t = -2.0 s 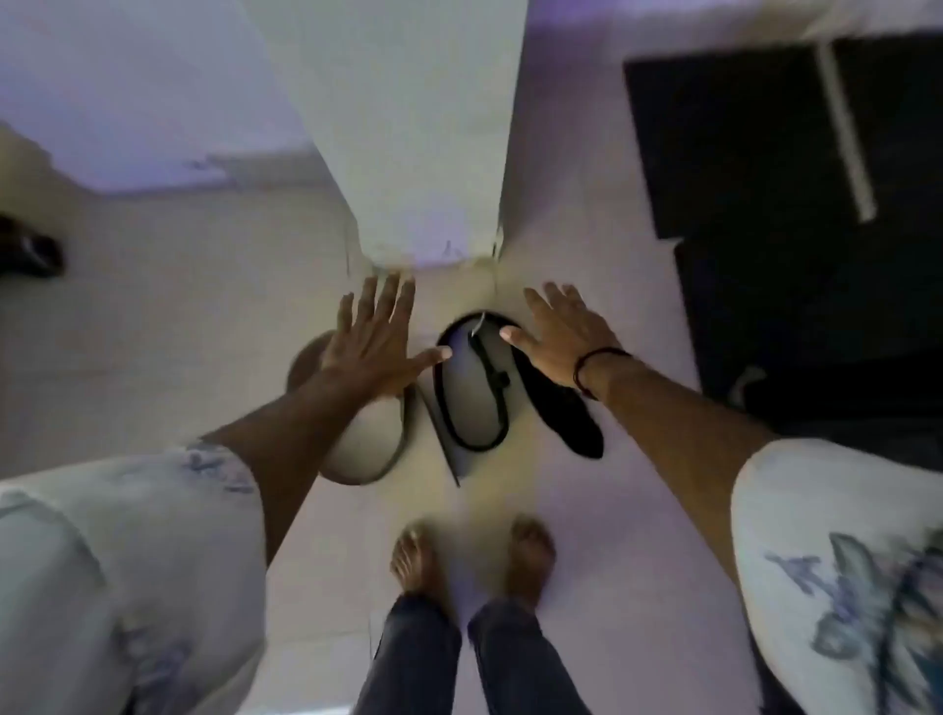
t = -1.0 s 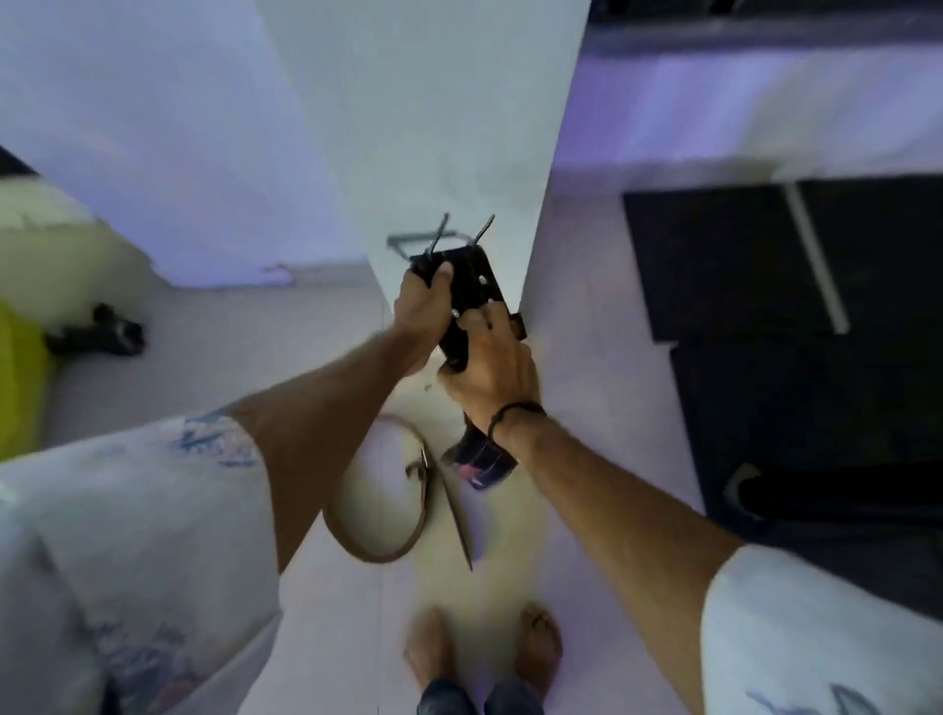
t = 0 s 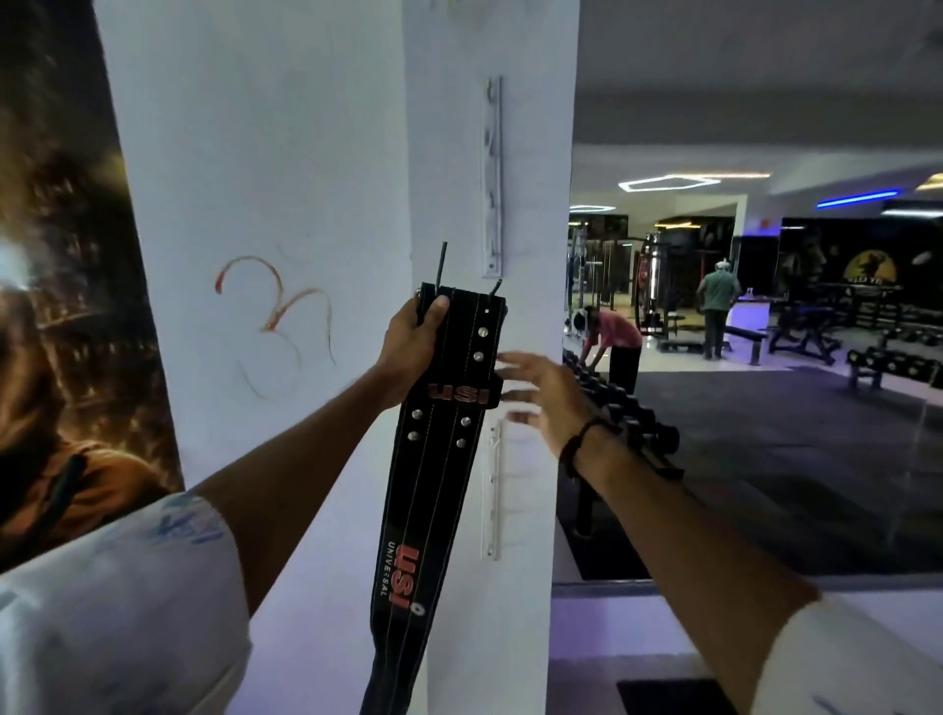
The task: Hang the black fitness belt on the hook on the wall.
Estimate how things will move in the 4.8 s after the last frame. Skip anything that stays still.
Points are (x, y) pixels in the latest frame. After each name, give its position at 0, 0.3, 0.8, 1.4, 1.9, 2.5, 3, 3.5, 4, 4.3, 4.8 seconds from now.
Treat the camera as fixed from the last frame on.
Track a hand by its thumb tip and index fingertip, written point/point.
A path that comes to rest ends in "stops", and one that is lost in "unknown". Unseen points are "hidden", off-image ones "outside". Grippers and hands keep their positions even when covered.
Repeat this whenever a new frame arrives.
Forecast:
black USI fitness belt: (423, 509) (471, 492) (467, 456) (462, 413) (464, 418) (470, 405) (475, 392) (478, 379) (465, 392) (482, 382) (475, 396)
left hand: (442, 299)/(452, 305) (461, 272)/(474, 280) (458, 218)/(471, 228) (464, 195)/(476, 203) (436, 205)/(450, 215) (426, 230)/(433, 228) (458, 265)/(452, 240) (462, 331)/(468, 352) (438, 218)/(442, 221) (461, 403)/(468, 423) (439, 234)/(427, 189)
right hand: (514, 377)/(495, 370) (483, 315)/(485, 342) (489, 351)/(490, 387) (495, 258)/(491, 287) (489, 277)/(492, 279) (484, 261)/(468, 246) (502, 202)/(489, 228) (503, 191)/(497, 184) (491, 207)/(484, 199) (525, 197)/(521, 188) (482, 273)/(491, 232)

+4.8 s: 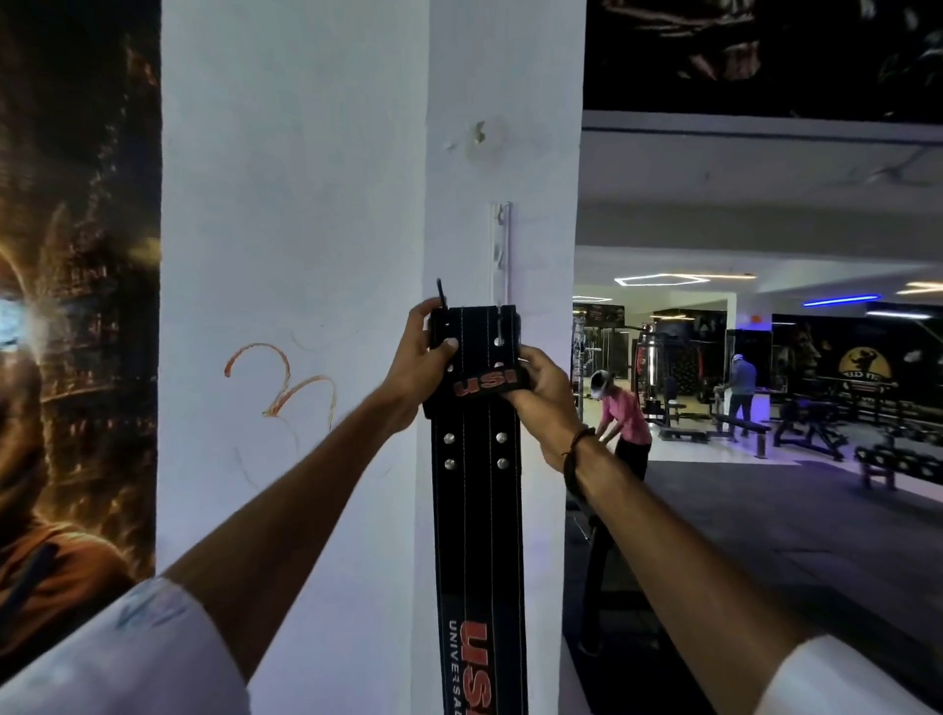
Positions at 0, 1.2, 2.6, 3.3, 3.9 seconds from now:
black USI fitness belt: (480, 516) (488, 514) (493, 527) (499, 621) (499, 621)
left hand: (450, 344)/(441, 303) (469, 381)/(478, 371) (482, 367)/(481, 381) (468, 445)/(441, 405) outside
right hand: (490, 384)/(499, 344) (507, 393)/(510, 358) (515, 374)/(513, 392) (507, 453)/(522, 418) outside

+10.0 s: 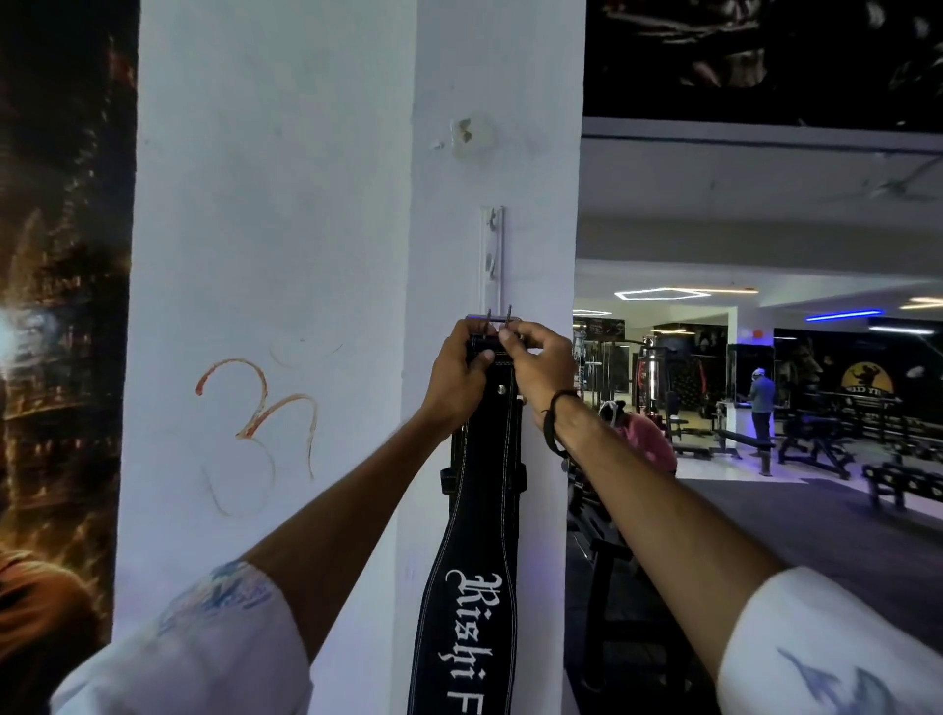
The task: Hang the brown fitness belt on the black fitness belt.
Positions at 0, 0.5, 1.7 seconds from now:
brown Rishi Fitness belt: (477, 538) (474, 522) (488, 565)
left hand: (484, 355)/(495, 332) (479, 355)/(482, 339) (471, 373)/(451, 334)
right hand: (504, 331)/(502, 326) (496, 333)/(496, 332) (519, 383)/(534, 362)

